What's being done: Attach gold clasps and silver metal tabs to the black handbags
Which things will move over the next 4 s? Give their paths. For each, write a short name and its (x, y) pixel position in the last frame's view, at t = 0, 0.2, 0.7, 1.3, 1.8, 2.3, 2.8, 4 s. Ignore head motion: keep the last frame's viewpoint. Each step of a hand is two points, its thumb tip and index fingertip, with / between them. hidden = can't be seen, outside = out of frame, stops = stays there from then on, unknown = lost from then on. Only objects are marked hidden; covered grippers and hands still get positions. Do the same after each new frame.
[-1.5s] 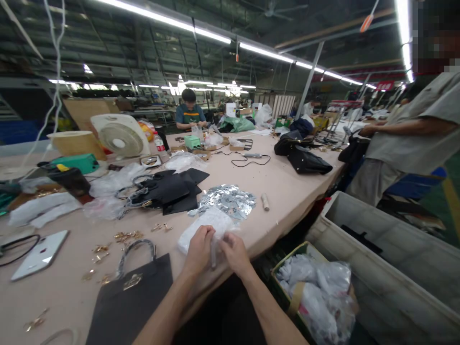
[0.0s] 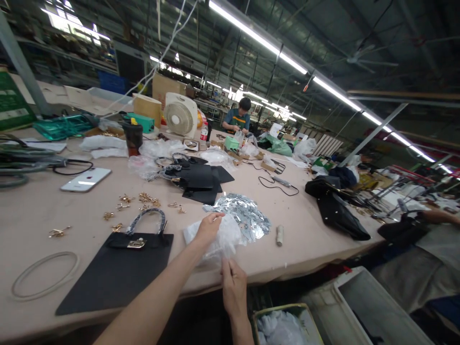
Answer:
clear plastic bag of white packets: (216, 238) (216, 239) (216, 239) (216, 242) (218, 241) (218, 248) (216, 256) (214, 227)
left hand: (222, 216)/(225, 215) (228, 224)/(230, 223) (225, 226)/(231, 220) (233, 227)/(228, 217) (222, 252)/(230, 245) (222, 227)/(230, 230) (223, 229)/(237, 227) (203, 245)/(218, 228)
right hand: (225, 260)/(224, 277) (227, 250)/(230, 260) (230, 260)/(235, 277) (239, 272)/(241, 277) (207, 285)/(204, 274) (206, 289)/(201, 300) (208, 304)/(209, 279) (236, 236)/(236, 223)

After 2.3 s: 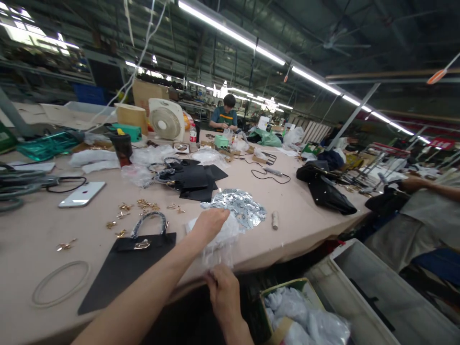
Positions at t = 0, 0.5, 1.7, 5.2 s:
clear plastic bag of white packets: (217, 238) (216, 244) (212, 221) (109, 178)
left hand: (219, 218)/(226, 220) (219, 220)/(232, 217) (204, 237)/(215, 221) (113, 181)/(112, 176)
right hand: (210, 273)/(208, 283) (214, 285)/(212, 264) (234, 226)/(233, 215) unknown

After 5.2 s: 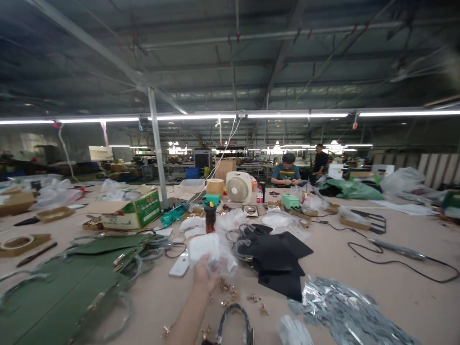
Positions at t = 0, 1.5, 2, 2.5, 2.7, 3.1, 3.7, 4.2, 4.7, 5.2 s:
clear plastic bag of white packets: (210, 253) (224, 242) stops
white tissue clasp wrapper: hidden outside outside outside outside outside (312, 330) (279, 296) (262, 292) (240, 275)
white tissue clasp wrapper: hidden outside (281, 330) (276, 335) (274, 335) outside stops
left hand: (212, 256)/(211, 250) (222, 248)/(217, 247) outside/(300, 344) outside outside outside (290, 298)/(291, 316) (265, 292)/(261, 290) (247, 314)/(243, 267) (227, 271)/(237, 266)

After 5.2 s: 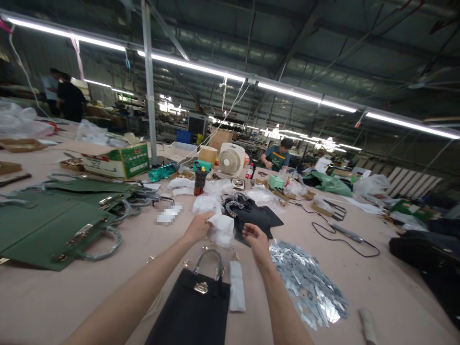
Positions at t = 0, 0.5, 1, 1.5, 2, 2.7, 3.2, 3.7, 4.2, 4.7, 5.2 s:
white tissue clasp wrapper: (222, 229) (233, 227) (225, 235) (227, 226) (225, 218) (207, 204) (191, 284) (220, 287) (320, 282) (358, 290) (353, 292)
white tissue clasp wrapper: (274, 280) (274, 280) (274, 280) (274, 280) (274, 280) (274, 280) (274, 280) (274, 280) (274, 280) (274, 280) (280, 287)
left hand: (211, 224)/(221, 222) (217, 224)/(228, 221) (219, 219)/(227, 220) (220, 207)/(228, 204) (217, 195)/(221, 191) (173, 196)/(174, 199) (158, 285)/(157, 285) (212, 280)/(211, 274) outside/(290, 338) (259, 296)/(271, 291) (271, 281)/(284, 285)
right hand: (245, 236)/(247, 227) (233, 232)/(236, 225) (235, 234)/(238, 226) (234, 238)/(235, 231) (232, 230)/(235, 226) (229, 235)/(229, 233) (239, 205)/(237, 205) (241, 273)/(241, 271) (345, 288)/(337, 284) (326, 313)/(316, 299) (342, 289)/(348, 277)

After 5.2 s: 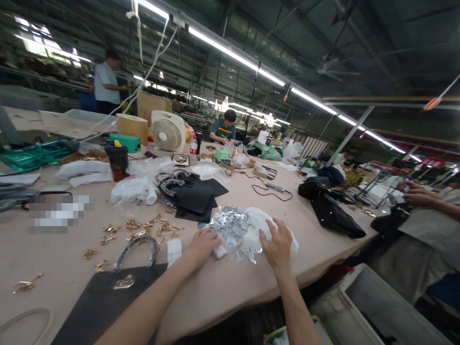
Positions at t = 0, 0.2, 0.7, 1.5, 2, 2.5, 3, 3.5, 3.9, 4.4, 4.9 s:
white tissue clasp wrapper: (270, 230) (256, 235) (256, 244) (254, 247) stops
white tissue clasp wrapper: (218, 248) (217, 245) (201, 251) (170, 263) (168, 255) (164, 224) (155, 209) (157, 206) (161, 206) (148, 210) (144, 169)
left hand: (209, 246)/(222, 245) (208, 245)/(219, 243) (199, 244)/(202, 239) (167, 251)/(176, 245) (165, 245)/(174, 240) (152, 227)/(164, 221) (131, 208)/(139, 202) (140, 204)/(137, 203) (133, 204)/(139, 207) (126, 190)/(128, 194) (106, 147)/(119, 146)
right hand: (262, 231)/(267, 220) (258, 233)/(268, 223) (247, 255)/(247, 246) (172, 268)/(175, 254) (180, 252)/(181, 241) (169, 223)/(169, 217) (166, 207)/(163, 204) (175, 199)/(172, 195) (181, 195)/(178, 195) (182, 191)/(180, 187) (185, 174)/(187, 169)

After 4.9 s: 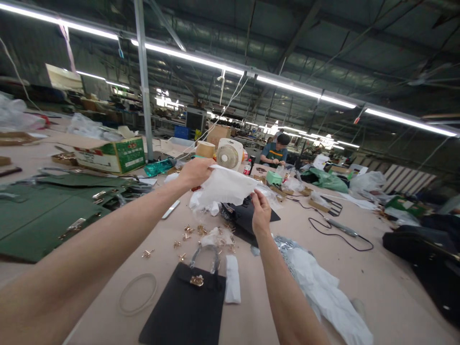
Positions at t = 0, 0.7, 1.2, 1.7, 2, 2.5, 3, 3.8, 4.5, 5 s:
white tissue clasp wrapper: (226, 188) (225, 170) (227, 179) (278, 223) (323, 240) (313, 287) (321, 281) stops
white tissue clasp wrapper: (232, 279) (232, 279) (232, 279) (232, 279) (232, 279) (232, 279) (232, 279) (233, 278) (238, 278) (237, 265)
left hand: (209, 170)/(214, 169) (198, 163)/(198, 168) (202, 175)/(201, 180) (269, 253)/(264, 250) (270, 265)/(264, 255) (221, 267)/(222, 261) (214, 279)/(218, 274) (226, 297)/(234, 288) (231, 288)/(230, 267) (238, 255)/(235, 252)
right hand: (255, 197)/(254, 191) (216, 216)/(213, 215) (242, 212)/(239, 212) (278, 242)/(286, 237) (355, 269)/(351, 239) (309, 310)/(313, 291) (257, 288)/(262, 267) (240, 297)/(239, 285) (255, 274)/(251, 273) (254, 254)/(251, 252)

